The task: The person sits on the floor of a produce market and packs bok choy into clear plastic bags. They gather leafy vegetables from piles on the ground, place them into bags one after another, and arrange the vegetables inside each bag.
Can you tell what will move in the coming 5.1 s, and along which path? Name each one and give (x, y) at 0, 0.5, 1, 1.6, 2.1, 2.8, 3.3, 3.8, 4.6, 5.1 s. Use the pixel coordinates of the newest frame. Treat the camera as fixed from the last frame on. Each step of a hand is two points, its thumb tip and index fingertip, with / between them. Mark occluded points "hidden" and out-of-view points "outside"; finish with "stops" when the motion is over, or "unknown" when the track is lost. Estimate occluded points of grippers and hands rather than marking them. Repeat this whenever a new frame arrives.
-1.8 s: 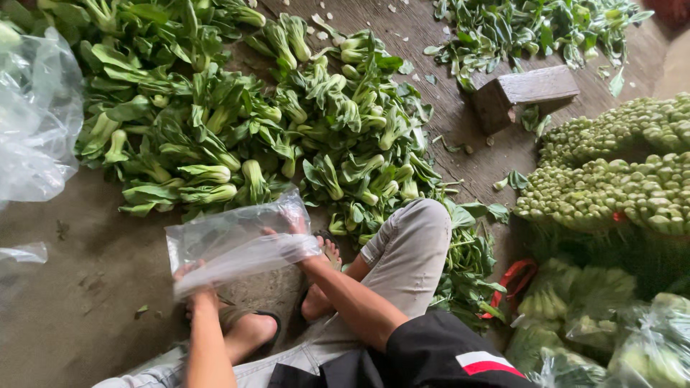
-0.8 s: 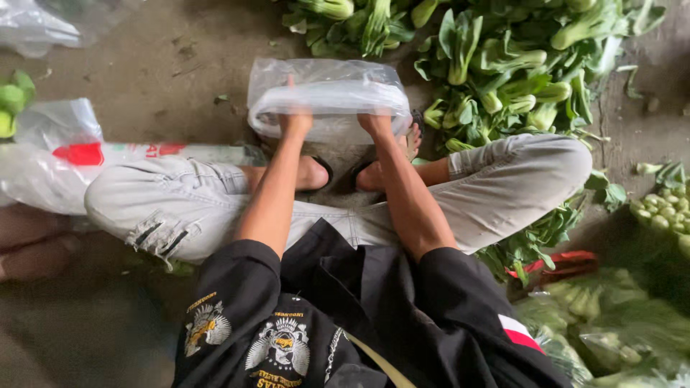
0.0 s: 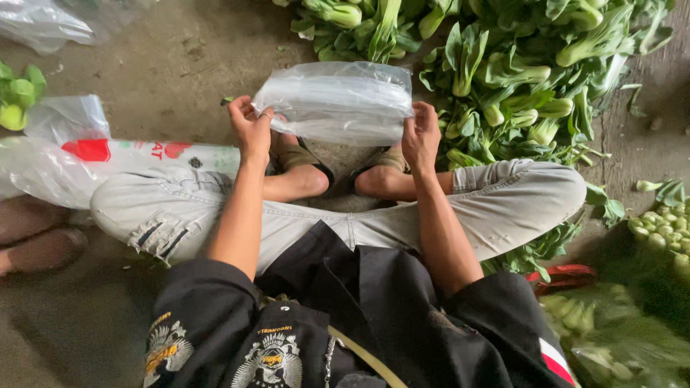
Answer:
clear plastic bag: (336, 102) (340, 113) (325, 89) (323, 108) (323, 119) (318, 117) (338, 103) (340, 98) (340, 108) (340, 108)
bunch of bok choy: (338, 8) (338, 8) (338, 8) (338, 8) (338, 8) (338, 8) (338, 8) (338, 8) (338, 8) (352, 18)
left hand: (269, 111)/(255, 97) (234, 86)/(242, 88) (286, 92)/(268, 68) (250, 94)/(226, 77) (341, 109)/(348, 114) (282, 121)/(284, 117) (290, 121)/(332, 80) (291, 123)/(295, 112) (332, 47)/(348, 24) (342, 53)/(331, 30)
right hand: (408, 119)/(414, 109) (440, 95)/(424, 94) (410, 104)/(415, 96) (373, 71)/(383, 67) (349, 109)/(359, 95) (348, 120)/(350, 116) (359, 92)/(370, 99) (354, 142)/(348, 98) (388, 60)/(384, 27) (424, 81)/(440, 54)

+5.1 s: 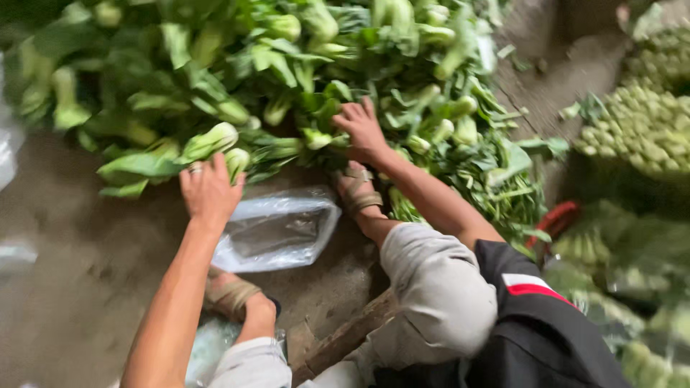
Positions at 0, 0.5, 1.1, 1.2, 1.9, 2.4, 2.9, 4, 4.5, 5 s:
bunch of bok choy: (232, 162) (242, 153) (235, 164) (236, 164) (222, 213) (96, 242) (112, 242) (213, 239) (178, 232) (192, 227)
bok choy head: hidden (351, 112) (374, 105) (374, 103) (339, 97) (350, 117) (362, 98) (248, 202) hidden hidden
left hand: (244, 173)/(221, 160) (245, 170)/(235, 148) (237, 178)/(219, 159) (235, 174)/(216, 156) (238, 202)/(227, 197) (107, 235)/(96, 209) (174, 193)/(160, 190) (291, 223)/(217, 179) (191, 213)/(175, 207) (247, 224)/(217, 204)
right hand: (333, 150)/(331, 122) (345, 160)/(331, 134) (359, 141)/(362, 130) (360, 139)/(367, 133) (324, 133)/(336, 107) (369, 120)/(362, 113) (352, 105)/(365, 88) (272, 213)/(250, 176) (273, 249)/(250, 233) (239, 114)/(251, 99)

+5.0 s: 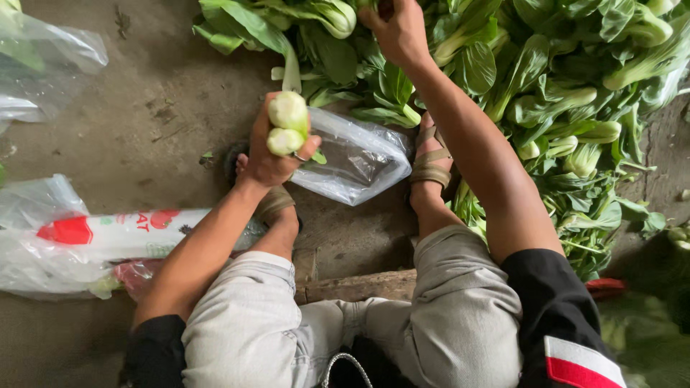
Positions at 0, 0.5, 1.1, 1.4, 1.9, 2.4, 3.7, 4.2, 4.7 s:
bunch of bok choy: (288, 124) (297, 126) (309, 109) (318, 92) (304, 101) (323, 96) (219, 100) (222, 98) (244, 105)
bok choy head: (379, 9) (466, 68) (321, 131) hidden hidden hidden hidden hidden hidden
bok choy head: hidden hidden (316, 11) (316, 11) (316, 11) (316, 11) hidden outside (349, 13)
left hand: (318, 140)/(299, 104) (303, 129)/(293, 79) (285, 94)/(294, 62) (268, 119)/(284, 51) (280, 142)/(273, 43) (316, 165)/(312, 54) (234, 102)/(224, 78) (239, 107)/(238, 77) (263, 128)/(247, 80)
right hand: (359, 12)/(379, 1) (469, 75)/(523, 18) (313, 156)/(328, 119) (319, 146)/(343, 78) (332, 142)/(320, 94) (319, 143)/(353, 56) (332, 88)/(318, 48) (286, 22)/outside (348, 21)/outside

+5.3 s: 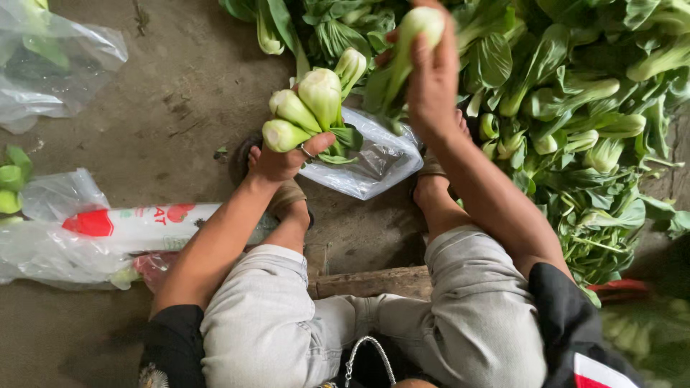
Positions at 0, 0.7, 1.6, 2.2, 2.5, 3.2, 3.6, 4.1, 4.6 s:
clear plastic bag: (367, 156) (367, 156) (367, 156) (341, 141) (335, 143) (135, 156) (185, 133) (174, 134) (122, 162)
bunch of bok choy: (308, 113) (360, 119) (305, 123) (347, 176) (240, 137) (167, 158) (155, 162) (197, 116) (216, 105)
bok choy head: (408, 54) (372, 68) hidden hidden hidden hidden hidden hidden hidden
left hand: (336, 139)/(337, 105) (395, 176)/(339, 73) (333, 154)/(321, 114) (335, 193)/(372, 163) (261, 160)/(253, 128) (196, 181)/(151, 141) (178, 173)/(125, 158) (210, 134)/(197, 113) (227, 129)/(196, 87)
right hand: (424, 36)/(420, 9) (395, 89)/(369, 40) (408, 73)/(398, 66) (397, 140)/(400, 128) (390, 117)/(391, 112) (247, 77)/(239, 63) (286, 138)/(238, 86) (300, 122)/(229, 63) (260, 79)/(239, 47)

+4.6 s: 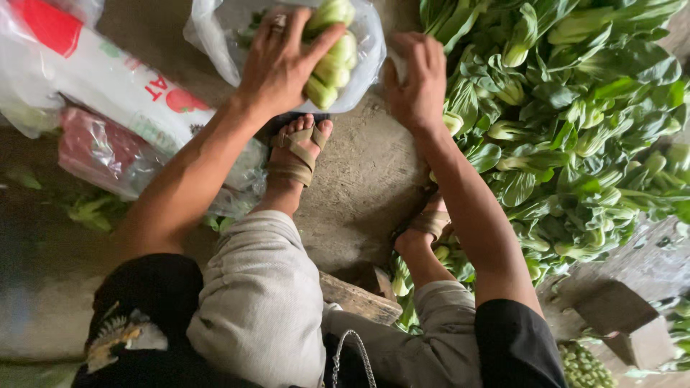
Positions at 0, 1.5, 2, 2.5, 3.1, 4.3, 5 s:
clear plastic bag: (286, 54) (286, 54) (286, 54) (310, 59) (313, 59) (306, 43) (331, 52)
bunch of bok choy: (327, 54) (332, 71) (344, 67) (334, 57) (336, 57) (348, 71) (376, 79)
left hand: (308, 76)/(335, 29) (338, 27)/(342, 12) (357, 34)/(369, 16) (320, 102)/(339, 70) (317, 77)/(308, 49) (289, 79)/(291, 51) (301, 82)/(307, 67)
right hand: (376, 69)/(391, 35) (379, 59)/(413, 24) (394, 62)/(418, 47) (351, 111)/(355, 120) (361, 108)/(371, 93) (339, 62)/(377, 10) (335, 149)/(339, 105)

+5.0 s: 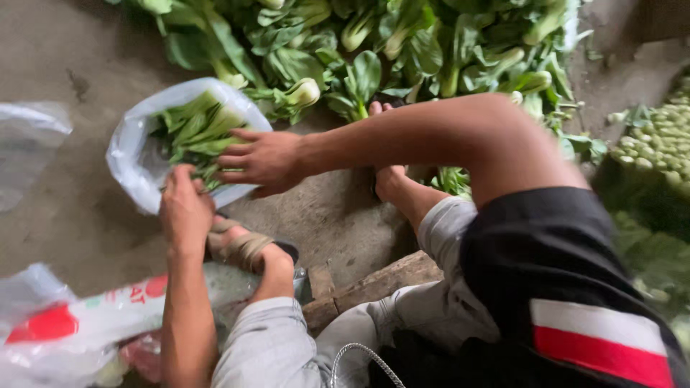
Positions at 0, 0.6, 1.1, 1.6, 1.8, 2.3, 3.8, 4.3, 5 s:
bok choy head: hidden hidden hidden (420, 51) (414, 52) (395, 55) (323, 98) (308, 206) (295, 196)
left hand: (199, 184)/(189, 172) (250, 174)/(245, 167) (291, 184)/(289, 201) (295, 186)/(299, 192) (295, 187)/(299, 192) (287, 186)/(291, 189) (330, 115)/(294, 64) (315, 210)/(304, 184) (307, 199)/(293, 176)

